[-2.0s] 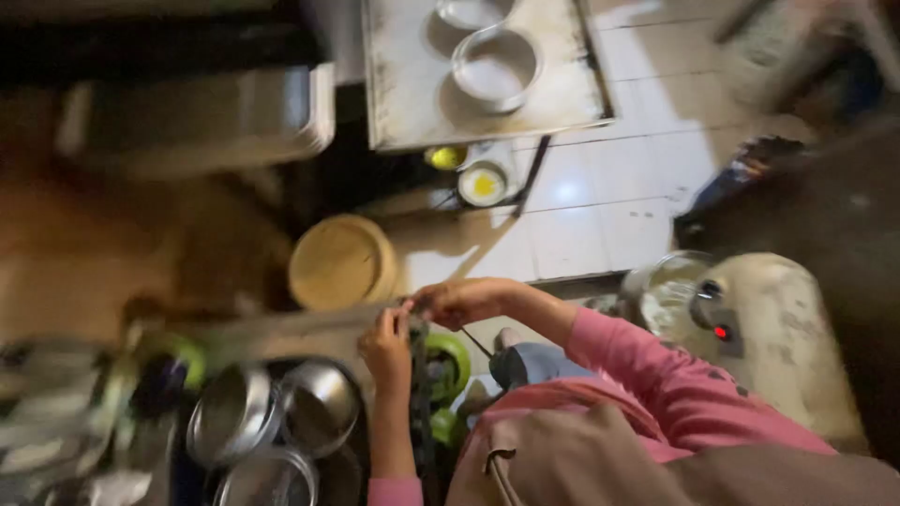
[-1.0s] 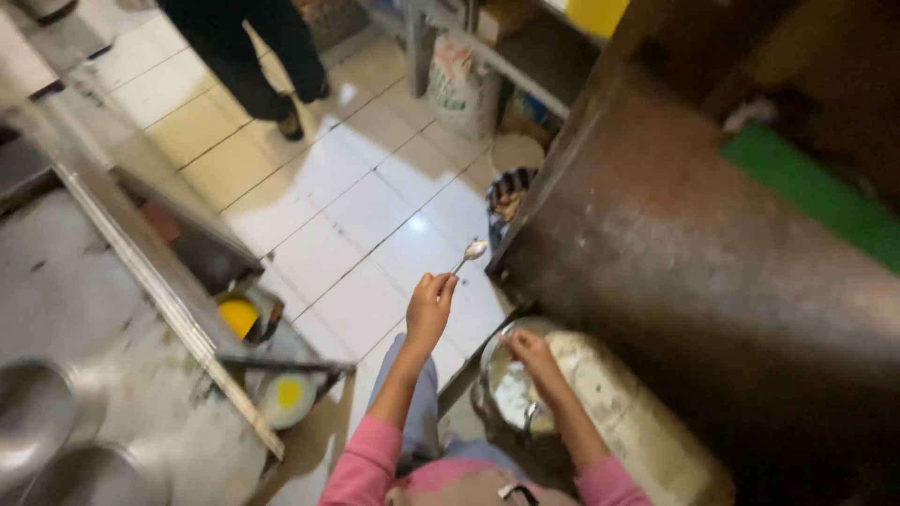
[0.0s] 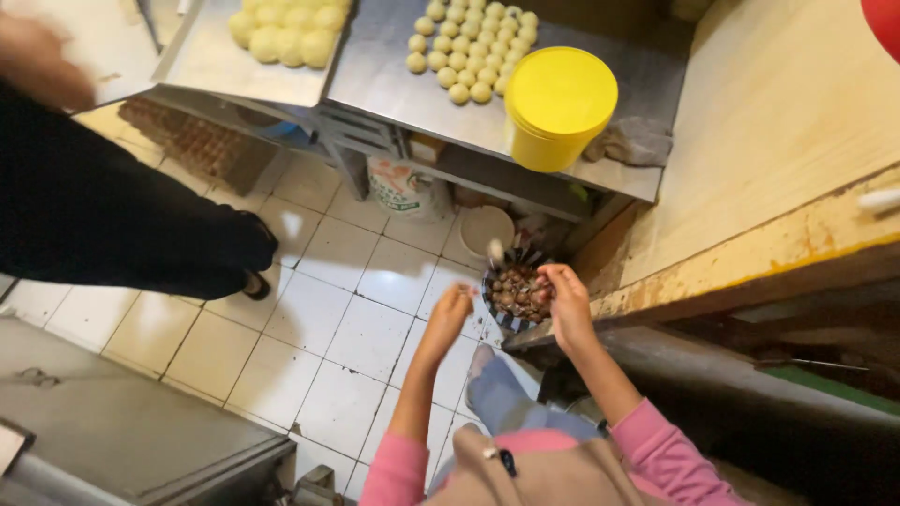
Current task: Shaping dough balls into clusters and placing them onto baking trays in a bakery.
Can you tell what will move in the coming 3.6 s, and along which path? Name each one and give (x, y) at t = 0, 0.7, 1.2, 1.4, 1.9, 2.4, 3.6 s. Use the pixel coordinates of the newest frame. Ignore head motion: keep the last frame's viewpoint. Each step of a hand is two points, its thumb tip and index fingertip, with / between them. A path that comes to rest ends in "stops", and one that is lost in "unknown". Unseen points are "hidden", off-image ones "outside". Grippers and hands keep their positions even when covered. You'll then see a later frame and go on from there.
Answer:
metal spoon: (485, 270) (571, 55) (598, 24) stops
yellow lidded bucket: (558, 105) (558, 105) (558, 105) (571, 121) (562, 134) (569, 135) (605, 140)
gray cloth rag: (633, 142) (633, 142) (657, 129) (649, 131) (630, 63) (627, 49) (620, 11)
left hand: (472, 299)/(479, 302) (553, 83)/(557, 82) (625, 109)/(636, 73) (613, 124)/(628, 91) (604, 129)/(617, 103) (608, 104)/(615, 97) (386, 187)/(397, 192)
right hand: (549, 268)/(542, 272) (554, 237)/(549, 237) (645, 166)/(645, 146) (653, 151)/(658, 150) (634, 93)/(635, 98) (630, 114)/(632, 107) (655, 196)/(645, 188)

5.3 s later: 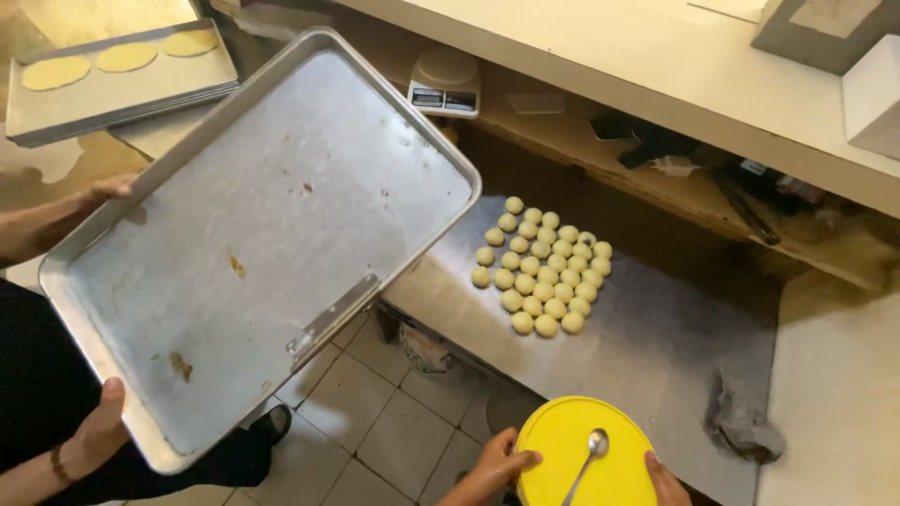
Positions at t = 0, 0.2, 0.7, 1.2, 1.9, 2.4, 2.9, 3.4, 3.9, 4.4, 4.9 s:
yellow lidded bucket: (586, 457) (547, 492) outside outside (121, 443) (56, 369) (26, 295) outside (36, 160) (126, 142) (152, 130)
left hand: (534, 453)/(517, 453) (486, 483)/(481, 477) outside outside (44, 467)/(69, 485) outside/(13, 404) outside outside (5, 142)/(8, 159) (95, 105)/(104, 116) (131, 100)/(136, 103)
right hand: (638, 480)/(647, 462) (607, 470)/(599, 487) (369, 466)/(376, 471) outside (118, 393)/(151, 397) (48, 319)/(81, 330) (30, 252)/(52, 264) (19, 176)/(31, 189) (58, 139)/(69, 152) (139, 127)/(144, 135) (170, 123)/(184, 141)

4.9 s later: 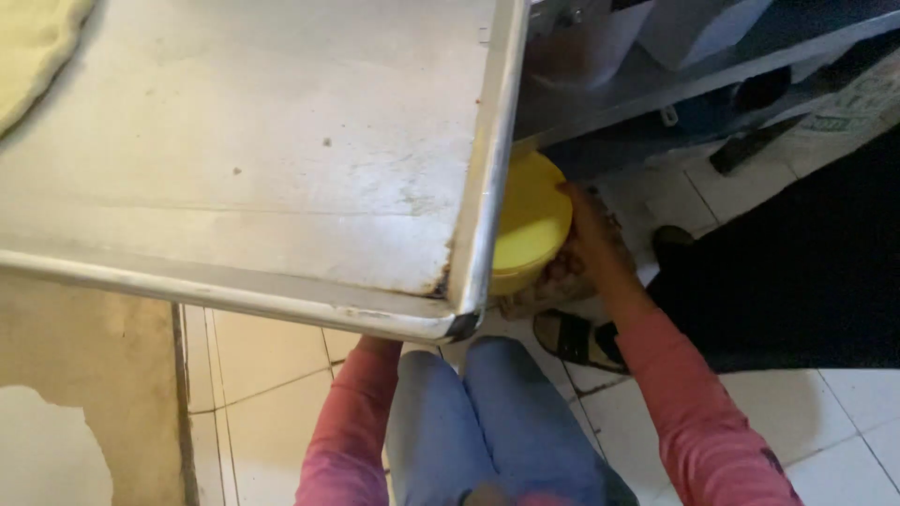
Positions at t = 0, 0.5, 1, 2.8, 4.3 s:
yellow lidded bucket: (526, 222) (539, 197) (545, 103) (725, 497) hidden
left hand: (443, 206)/(421, 203) (476, 152)/(435, 143) (505, 139)/(462, 111) outside outside
right hand: (553, 181)/(563, 191) (594, 166)/(567, 165) (532, 123)/(564, 116) outside outside

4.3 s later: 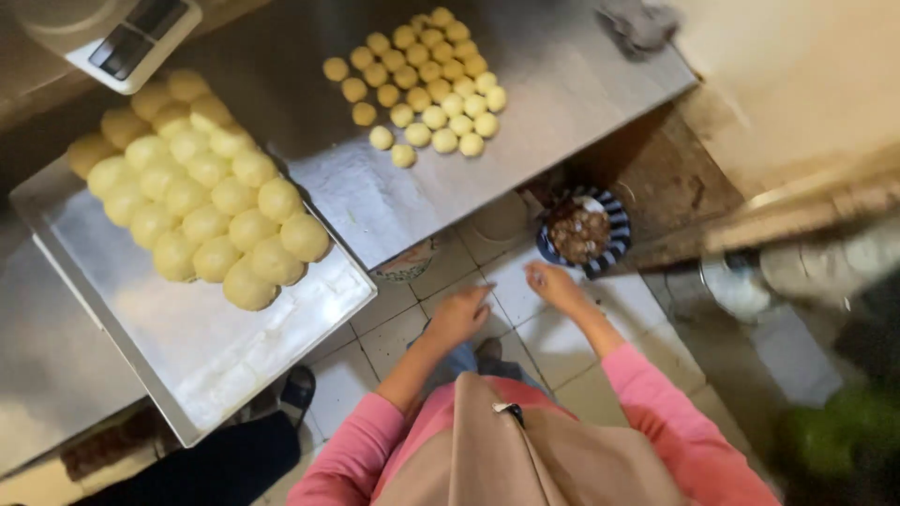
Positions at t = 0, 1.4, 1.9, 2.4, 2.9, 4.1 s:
small dough ball: (471, 145) (508, 131) (544, 112) (533, 85) stops
small dough ball: (487, 125) (537, 120) (558, 108) (551, 72) stops
small dough ball: (461, 125) (461, 125) (461, 125) (461, 125) (486, 112) (553, 133)
small dough ball: (496, 98) (496, 98) (496, 98) (496, 98) (526, 82) (569, 127)
left hand: (488, 309)/(492, 286) (511, 151)/(506, 133) (554, 125)/(543, 99) (524, 124)/(514, 96) (496, 113)/(490, 96) (558, 139)/(555, 123)
right hand: (530, 279)/(528, 272) (540, 137)/(533, 113) (562, 118)/(549, 96) (553, 101)/(539, 64) (528, 84)/(528, 67) (575, 135)/(568, 108)

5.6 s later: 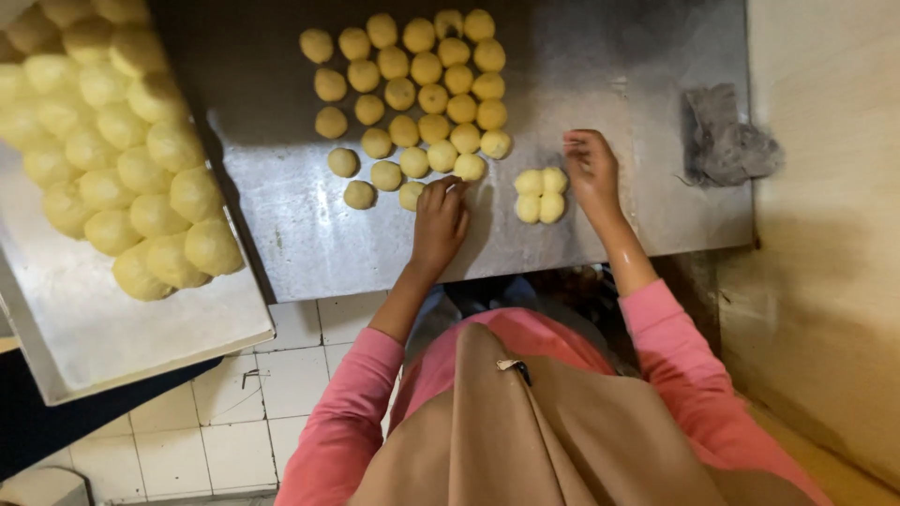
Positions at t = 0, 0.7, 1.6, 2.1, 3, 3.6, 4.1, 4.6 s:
small dough ball: (529, 183) (529, 183) (529, 183) (529, 183) (536, 187) (541, 195) (498, 134) outside
small dough ball: (554, 180) (554, 180) (554, 180) (554, 180) (555, 186) (555, 194) (524, 126) hidden
small dough ball: (529, 208) (529, 208) (529, 208) (529, 208) (534, 208) (539, 217) (501, 175) outside
small dough ball: (553, 207) (553, 207) (553, 207) (553, 207) (553, 211) (555, 218) (523, 176) hidden
small dough ball: (470, 167) (477, 194) (528, 232) (523, 226) (533, 232) (539, 241) (505, 213) outside
small dough ball: (495, 143) (541, 155) (548, 234) (549, 228) (550, 236) (551, 243) (520, 215) hidden
left hand: (465, 205)/(468, 184) (479, 203)/(475, 186) (535, 244)/(527, 220) (533, 233)/(517, 216) (522, 193)/(536, 182) (526, 197)/(538, 184) (495, 161)/(490, 130) unknown
right hand: (568, 157)/(567, 134) (540, 167)/(550, 140) (542, 245)/(545, 227) (541, 234)/(550, 214) (576, 200)/(567, 180) (576, 204)/(564, 183) (564, 170)/(545, 115) unknown

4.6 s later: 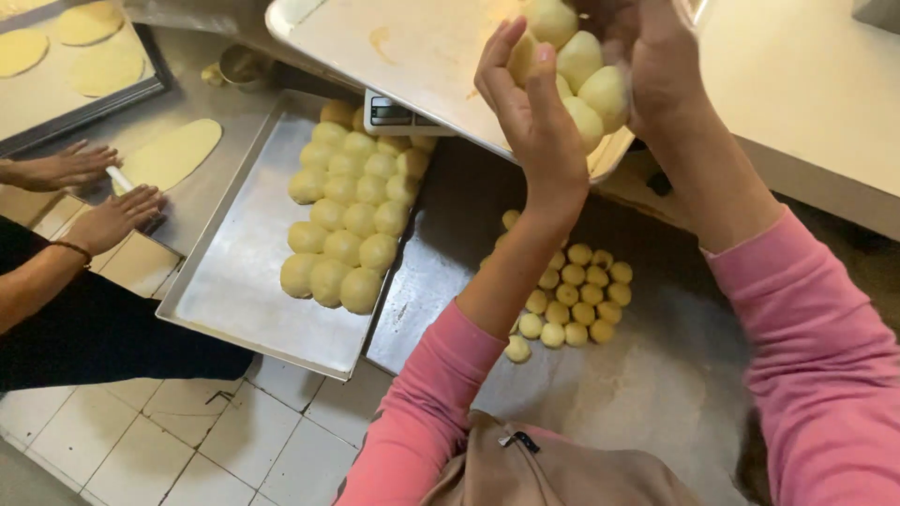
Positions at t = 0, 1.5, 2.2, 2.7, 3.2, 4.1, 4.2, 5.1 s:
small dough ball: (523, 56) (498, 65) (508, 61) (517, 59) hidden hidden hidden hidden
small dough ball: (551, 20) hidden hidden (501, 72) (501, 72) hidden hidden hidden
small dough ball: (557, 87) (521, 78) (539, 75) (554, 72) hidden hidden hidden hidden
small dough ball: (579, 59) (503, 100) (520, 91) (535, 82) (535, 82) hidden hidden hidden
small dough ball: (579, 124) (552, 89) (606, 99) (590, 87) hidden hidden hidden hidden
small dough ball: (605, 96) (535, 110) (575, 115) (570, 94) (570, 94) hidden hidden hidden
small dough ball: (481, 315) (481, 315) (481, 315) (481, 315) (481, 315) (508, 339) stops
small dough ball: (517, 349) (517, 349) (517, 349) (517, 349) (517, 349) (539, 352) (531, 351) (533, 346)
left hand: (549, 64)/(527, 28) (487, 103)/(513, 59) (593, 109)/(627, 92) (479, 85)/(514, 35) (495, 84)/(492, 49) (516, 342)/(519, 323) (521, 351)/(524, 330) (530, 317)/(533, 296)
right hand: outside (531, 140)/(550, 66) (610, 159)/(579, 168) (616, 136)/(647, 88) unknown

